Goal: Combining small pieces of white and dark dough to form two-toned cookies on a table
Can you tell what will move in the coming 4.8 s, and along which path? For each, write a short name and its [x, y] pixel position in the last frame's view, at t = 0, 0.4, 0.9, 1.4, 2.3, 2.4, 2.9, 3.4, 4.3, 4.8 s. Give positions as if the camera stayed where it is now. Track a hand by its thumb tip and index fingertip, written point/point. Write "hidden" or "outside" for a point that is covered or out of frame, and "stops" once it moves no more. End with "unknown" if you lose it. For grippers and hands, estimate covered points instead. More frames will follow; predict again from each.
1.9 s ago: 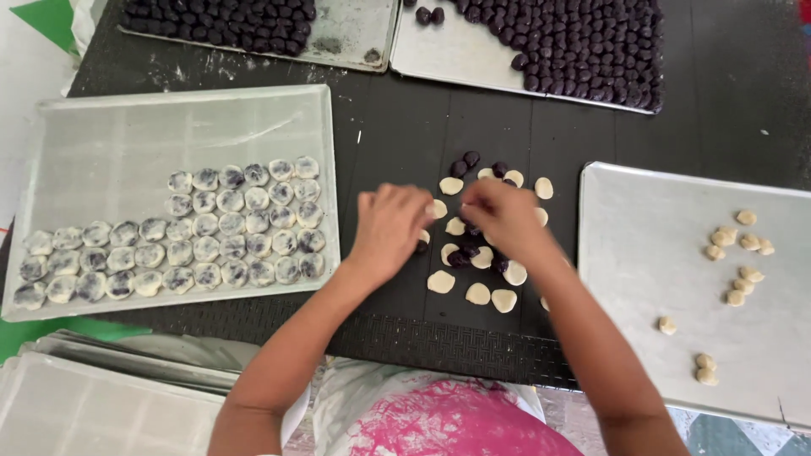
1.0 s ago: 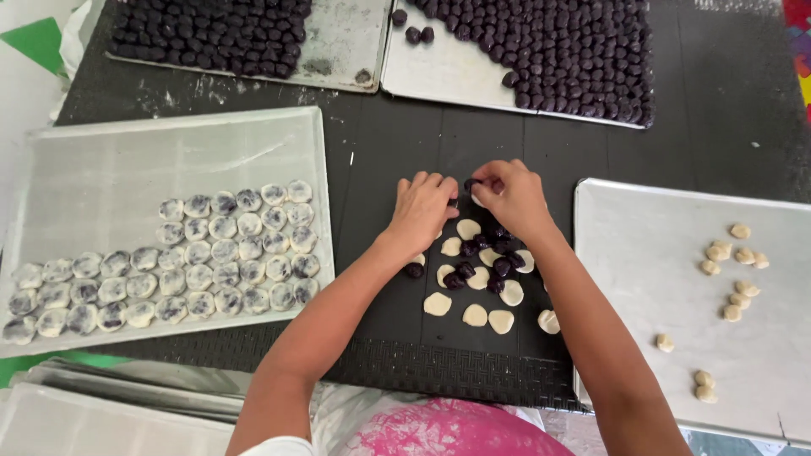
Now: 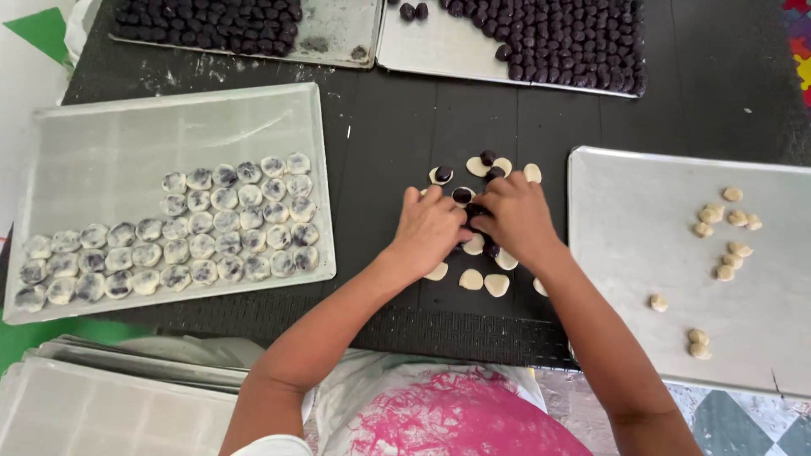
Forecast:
dark dough ball: [495, 174] [495, 174] [495, 174] [495, 174] [495, 174] [495, 174] [511, 171] [527, 169] [532, 175] [532, 175]
left hand: [473, 235]/[460, 223] [461, 236]/[455, 226] [446, 213]/[444, 214] [443, 271]/[436, 259] [441, 279]/[436, 270] [442, 267]/[440, 256] [497, 162]/[496, 162] [493, 170]/[487, 162] [515, 172]/[509, 167] [504, 202]/[504, 189]
right hand: [476, 223]/[479, 203] [481, 215]/[486, 201] [426, 277]/[438, 275] [473, 250]/[478, 243] [439, 247]/[445, 239] [442, 248]/[447, 244] [488, 189]/[501, 177] [527, 170]/[538, 166] [523, 201]/[526, 197] [518, 232]/[520, 218]

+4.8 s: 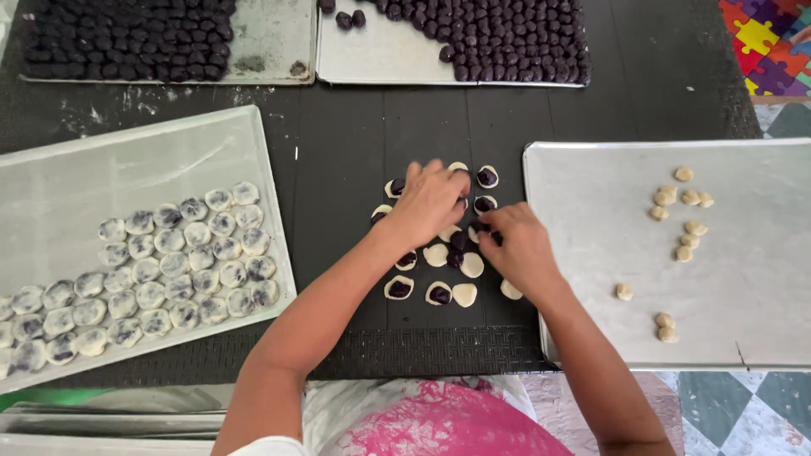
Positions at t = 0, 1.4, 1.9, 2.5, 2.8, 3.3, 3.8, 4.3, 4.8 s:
dark dough ball: hidden hidden hidden hidden [454, 61] [506, 85] [520, 247] stops
left hand: [464, 207]/[462, 194] [423, 256]/[422, 234] [413, 272]/[419, 251] [328, 244]/[332, 208] [354, 12]/outside [377, 33]/[364, 25] [483, 224]/[486, 225] [513, 308]/[504, 280] [481, 291]/[482, 284]
right hand: [481, 237]/[482, 222] [498, 246]/[502, 230] [461, 253]/[472, 249] [447, 56]/[443, 45] [460, 64]/[460, 53] [506, 95]/[510, 76] [520, 255]/[523, 237] [516, 285]/[526, 263] [512, 306]/[525, 283]

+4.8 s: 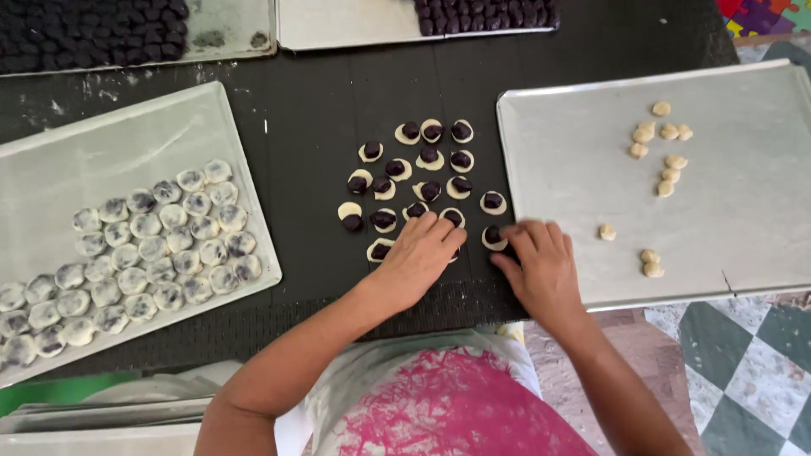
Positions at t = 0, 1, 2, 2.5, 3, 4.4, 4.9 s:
metal tray with white dough pieces: [659, 184] [659, 184] [659, 184] [659, 184] [659, 184] [701, 187] [691, 178]
dark dough ball: hidden hidden hidden [462, 135] [498, 169] hidden [494, 174]
white dough piece: [607, 232] hidden [507, 155] [488, 171] [500, 172] stops
left hand: [459, 245]/[460, 238] [629, 228]/[634, 225] [506, 147]/[505, 150] [463, 144]/[469, 121] [508, 174]/[504, 160] [554, 111]/[549, 114] [603, 238]/[599, 242]
right hand: [493, 259]/[503, 234] [683, 251]/[680, 245] [499, 163]/[507, 151] [491, 118]/[481, 91] [520, 122]/[519, 104] [659, 312]/[680, 320] unknown

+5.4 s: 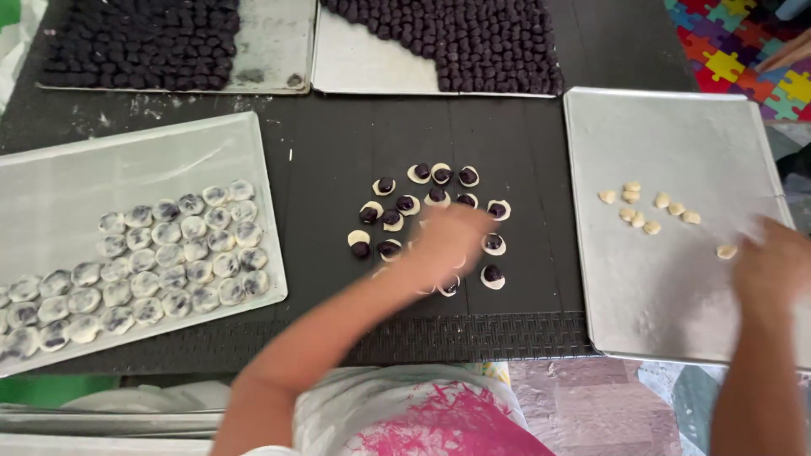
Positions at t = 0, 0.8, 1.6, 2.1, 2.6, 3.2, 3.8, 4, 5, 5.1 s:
metal tray of floured two-toned cookies: [112, 243] [116, 247] [125, 253] [140, 261] stops
white dough disc with dark filling: [360, 244] [360, 244] [360, 244] [360, 244] [358, 246] [362, 241] [358, 251] [359, 255] [339, 271] [332, 269]
left hand: [483, 234]/[489, 233] outside outside outside [359, 266]/[347, 247] [362, 248]/[353, 248] [359, 255]/[345, 250] [358, 257]/[353, 245] [331, 270]/[339, 263] [321, 271]/[317, 232]
right hand: [744, 235]/[761, 217] [281, 313]/[291, 275] [303, 278]/[285, 246] [330, 194]/[316, 171] [360, 232]/[354, 231] [357, 231]/[350, 227] [362, 257]/[355, 236] [355, 259]/[355, 250] [335, 292]/[335, 261] [331, 287]/[330, 265]

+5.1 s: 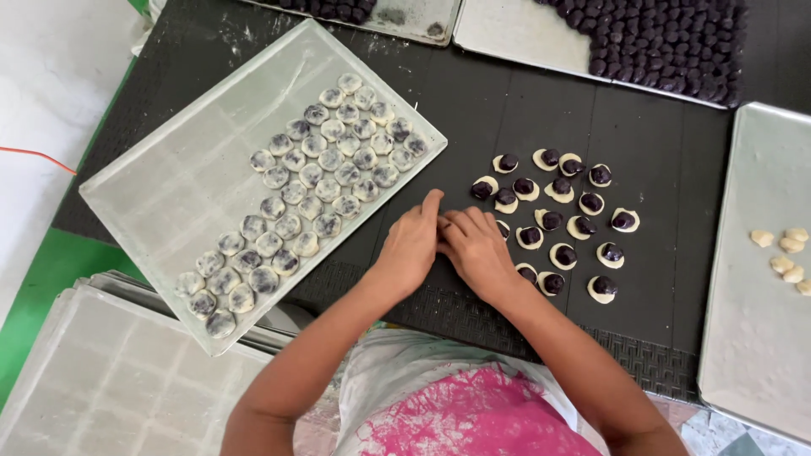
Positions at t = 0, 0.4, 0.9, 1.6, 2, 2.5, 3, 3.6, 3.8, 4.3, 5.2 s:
white dough disc with dark filling: [484, 259] [484, 259] [484, 259] [484, 259] [484, 259] [480, 257] [481, 260] [488, 267] [480, 279] [471, 273] [471, 274]
left hand: [430, 230]/[438, 190] [432, 247]/[424, 228] [429, 242]/[432, 230] [448, 243]/[437, 210] [485, 257]/[485, 236] [487, 261]/[484, 249] [487, 273]/[481, 264] [489, 256]/[491, 259] [487, 267]/[482, 272] [467, 281]/[467, 250] [433, 272]/[425, 270]
right hand: [435, 247]/[441, 226] [442, 250]/[448, 234] [434, 243]/[437, 239] [425, 184]/[424, 145] [499, 237]/[502, 239] [484, 276]/[480, 270] [487, 274]/[491, 256] [497, 286]/[502, 257] [485, 287]/[494, 285] [474, 285]/[485, 273] [429, 244]/[425, 201]

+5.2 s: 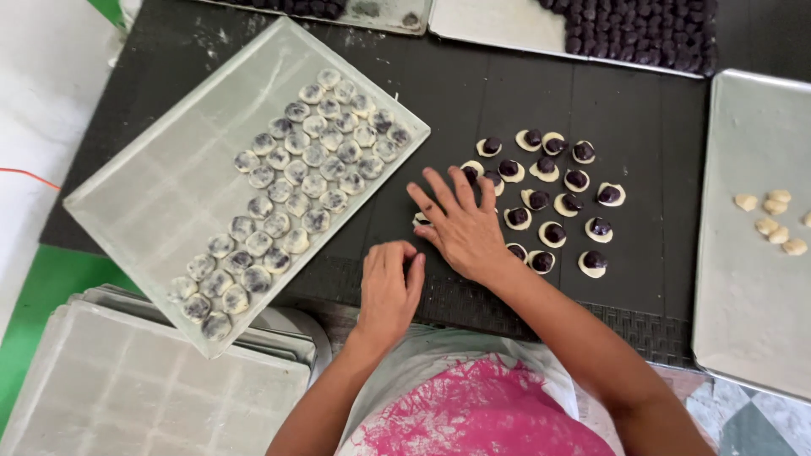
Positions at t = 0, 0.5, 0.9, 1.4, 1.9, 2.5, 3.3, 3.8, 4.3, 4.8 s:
white dough disc with dark filling: [516, 254] [516, 254] [516, 254] [516, 254] [516, 254] [516, 254] [516, 269] [522, 275] [519, 272] [506, 269]
left hand: [422, 257]/[414, 256] [474, 261]/[473, 253] [440, 230]/[429, 209] [422, 227]/[425, 225] [420, 223]/[420, 221] [520, 267]/[522, 242] [514, 268]/[521, 247] [522, 259]/[527, 261] [519, 269]/[527, 243] [503, 273]/[497, 252]
right hand: [416, 229]/[408, 186] [476, 186]/[484, 135] [464, 188]/[474, 140] [484, 187]/[492, 142] [430, 220]/[438, 222] [510, 220]/[512, 224] [513, 272]/[520, 266] [518, 272]/[524, 262] [507, 281]/[524, 260] [513, 278]/[522, 270]

